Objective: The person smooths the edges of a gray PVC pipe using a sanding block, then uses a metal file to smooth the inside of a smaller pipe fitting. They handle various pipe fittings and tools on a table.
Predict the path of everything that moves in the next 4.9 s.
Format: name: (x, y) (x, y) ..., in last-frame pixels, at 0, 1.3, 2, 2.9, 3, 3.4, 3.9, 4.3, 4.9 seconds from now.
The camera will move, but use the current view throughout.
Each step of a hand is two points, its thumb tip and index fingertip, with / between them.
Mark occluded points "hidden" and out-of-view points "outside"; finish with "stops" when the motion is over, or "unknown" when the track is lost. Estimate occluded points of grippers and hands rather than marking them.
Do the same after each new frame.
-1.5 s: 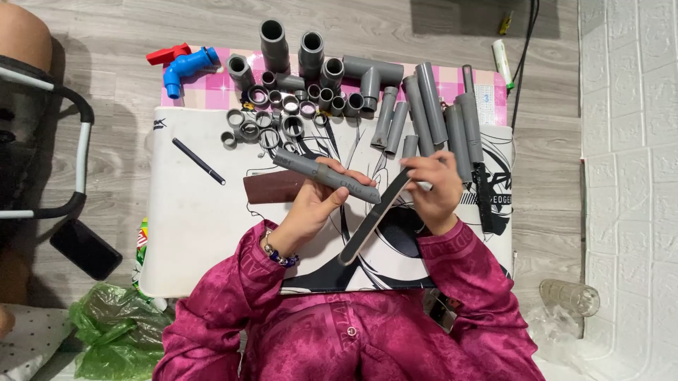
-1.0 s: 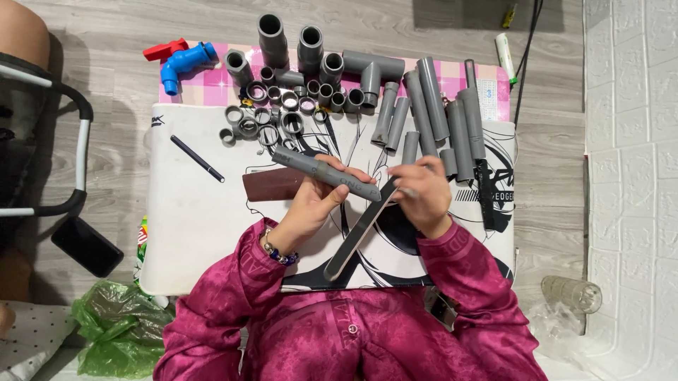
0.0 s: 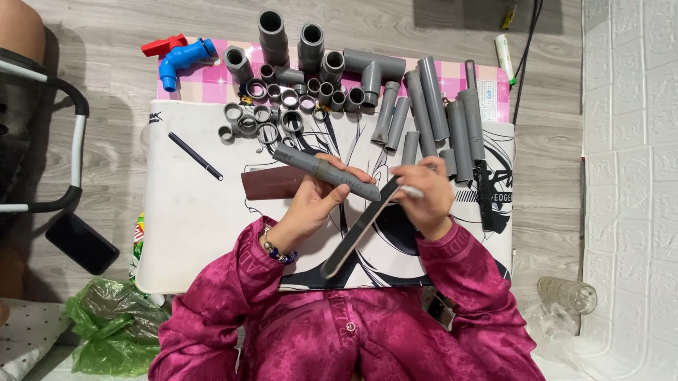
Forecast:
gray PVC pipe with tapered end: (326, 173) (318, 171) (344, 166) (344, 171) (346, 171) (343, 168) (339, 164) (345, 173) (348, 177)
long flat black file: (361, 226) (404, 179) (374, 249) (376, 245) (374, 269) (374, 240) (378, 208) (358, 225) (358, 223)
left hand: (348, 184)/(341, 168) (343, 182)/(332, 158) (353, 191)/(361, 163) (356, 197)/(352, 155) (356, 197)/(353, 155) (352, 196)/(347, 154) (344, 196)/(334, 155) (353, 203)/(341, 159) (362, 207)/(344, 163)
right hand: (387, 196)/(397, 181) (422, 159)/(423, 168) (378, 208)/(380, 198) (375, 203)/(379, 191) (369, 219)/(372, 205) (382, 197)/(385, 187) (400, 209)/(412, 204) (386, 231)/(389, 229) (390, 217)/(389, 213)

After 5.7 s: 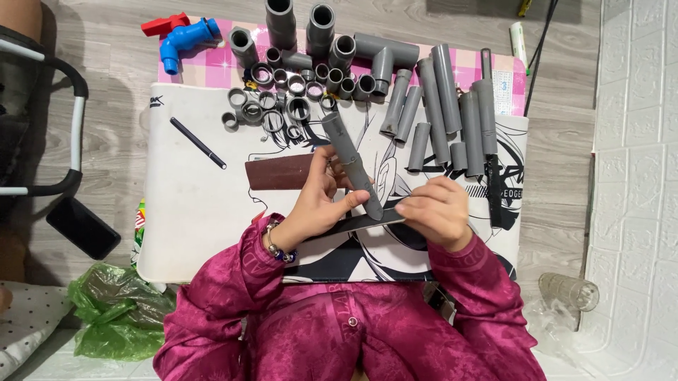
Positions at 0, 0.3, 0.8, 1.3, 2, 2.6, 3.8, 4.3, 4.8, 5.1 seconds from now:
gray PVC pipe with tapered end: (353, 166) (352, 167) (353, 163) (355, 163) (334, 154) (349, 166) (352, 169) (353, 169) (349, 165) (343, 159)
long flat black file: (355, 224) (354, 225) (346, 231) (345, 228) (436, 193) hidden (432, 191) (433, 191) (433, 189) (450, 187)
left hand: (366, 193)/(349, 149) (366, 195)/(348, 148) (363, 192)/(347, 148) (361, 194)/(347, 150) (345, 181)/(330, 134) (359, 191)/(359, 139) (363, 194)/(348, 150) (363, 193)/(348, 149) (361, 189)/(347, 147) (355, 184)/(340, 143)
right hand: (395, 215)/(396, 209) (394, 214)/(394, 209) (386, 209)/(390, 210) (384, 204)/(388, 205) (514, 205)/(496, 192) (381, 226)/(380, 216) (385, 219)/(384, 214) (396, 218)/(384, 216) (388, 215)/(385, 209) (439, 199)/(424, 192)

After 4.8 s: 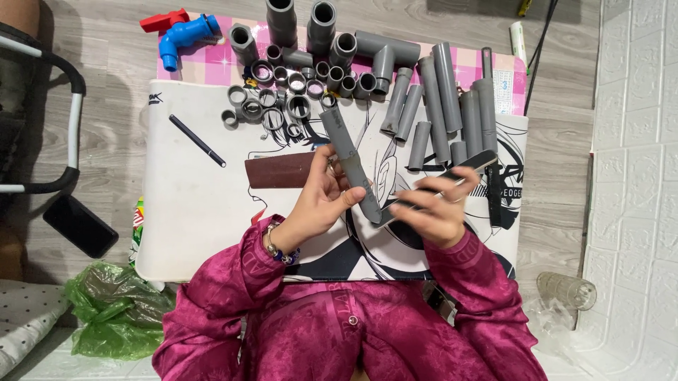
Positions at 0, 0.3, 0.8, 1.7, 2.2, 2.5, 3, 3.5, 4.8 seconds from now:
gray PVC pipe with tapered end: (351, 165) (345, 158) (364, 162) (361, 156) (360, 155) (362, 147) (361, 134) (344, 126) (417, 176)
long flat black file: (435, 189) (453, 187) (418, 197) (415, 199) (415, 198) (413, 195) (413, 187) (426, 167) (423, 148)
left hand: (363, 189)/(349, 147) (358, 184)/(342, 143) (371, 187)/(363, 144) (365, 178)/(356, 139) (365, 175)/(355, 136) (365, 177)/(352, 128) (364, 171)/(360, 131) (353, 156)/(346, 119) (369, 175)/(369, 125)
right hand: (390, 216)/(387, 209) (442, 200)/(426, 192) (373, 232)/(391, 210) (371, 219)/(383, 207) (372, 216)/(382, 204) (375, 209)/(379, 200) (371, 195)/(377, 186) (393, 160)/(412, 138) (402, 170)/(413, 160)

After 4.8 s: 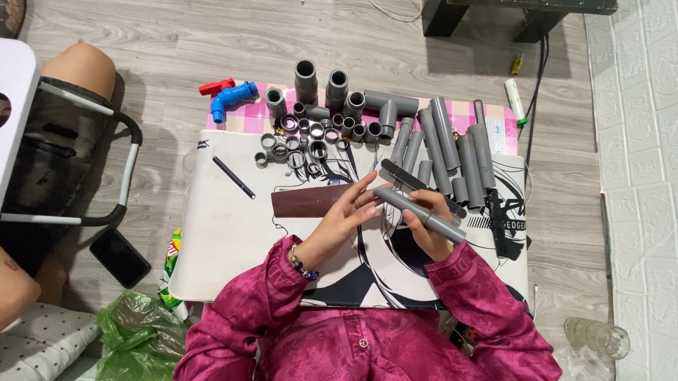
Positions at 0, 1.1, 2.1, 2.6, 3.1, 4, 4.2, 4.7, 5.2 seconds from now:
gray PVC pipe with tapered end: (420, 214) (423, 204) (424, 207) (426, 207) (421, 207) (377, 230) (374, 228) (372, 236) (380, 235)
left hand: (375, 210)/(375, 171) (360, 210)/(372, 169) (357, 209)/(370, 171) (363, 212)/(373, 176) (367, 215)/(375, 180) (351, 217)/(336, 210) (352, 217)/(335, 210) (350, 220)/(338, 204) (351, 223)/(338, 204)
right hand: (406, 208)/(415, 200) (407, 198)/(410, 186) (408, 201)/(407, 189) (412, 199)/(409, 190) (408, 201)/(403, 190) (358, 216)/(361, 211) (358, 213)/(361, 210) (355, 224)/(359, 219) (357, 215)/(363, 214)

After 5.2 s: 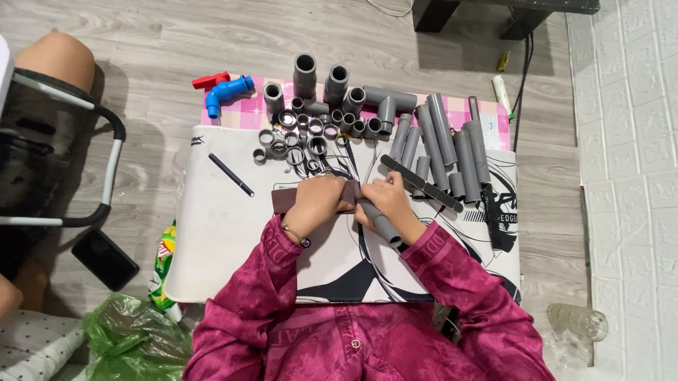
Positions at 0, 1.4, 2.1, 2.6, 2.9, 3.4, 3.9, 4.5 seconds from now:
gray PVC pipe with tapered end: (379, 221) (412, 202) (395, 206) (392, 200) (387, 200) (391, 208) (386, 209) (383, 203)
right hand: (357, 202)/(362, 200) (376, 198)/(378, 182) (365, 202)/(362, 194) (362, 196)/(362, 188) (361, 195)/(360, 187) (362, 205)/(364, 195) (359, 198)/(361, 189) (358, 197)/(356, 189)

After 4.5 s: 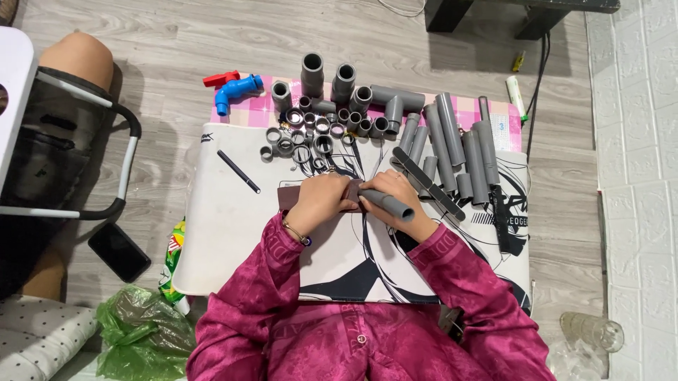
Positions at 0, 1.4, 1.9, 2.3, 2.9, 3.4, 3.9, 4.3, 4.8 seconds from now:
gray PVC pipe with tapered end: (386, 203) (389, 170) (390, 171) (420, 183) (411, 174) (405, 178) (403, 181) (403, 185) (377, 193)
left hand: (353, 206)/(342, 191) (356, 208)/(344, 192) (355, 208)/(343, 193) (387, 226)/(372, 195) (394, 224)/(386, 217) (396, 228)/(385, 222) (396, 228)/(382, 219) (388, 222)/(387, 221) (385, 198)/(391, 183)
right hand: (361, 197)/(360, 189) (363, 186)/(374, 192) (362, 190)/(375, 195) (388, 192)/(381, 192) (400, 193)/(393, 204) (396, 201)/(391, 211) (391, 203)/(386, 211) (395, 206)/(390, 209) (380, 209)/(376, 214)

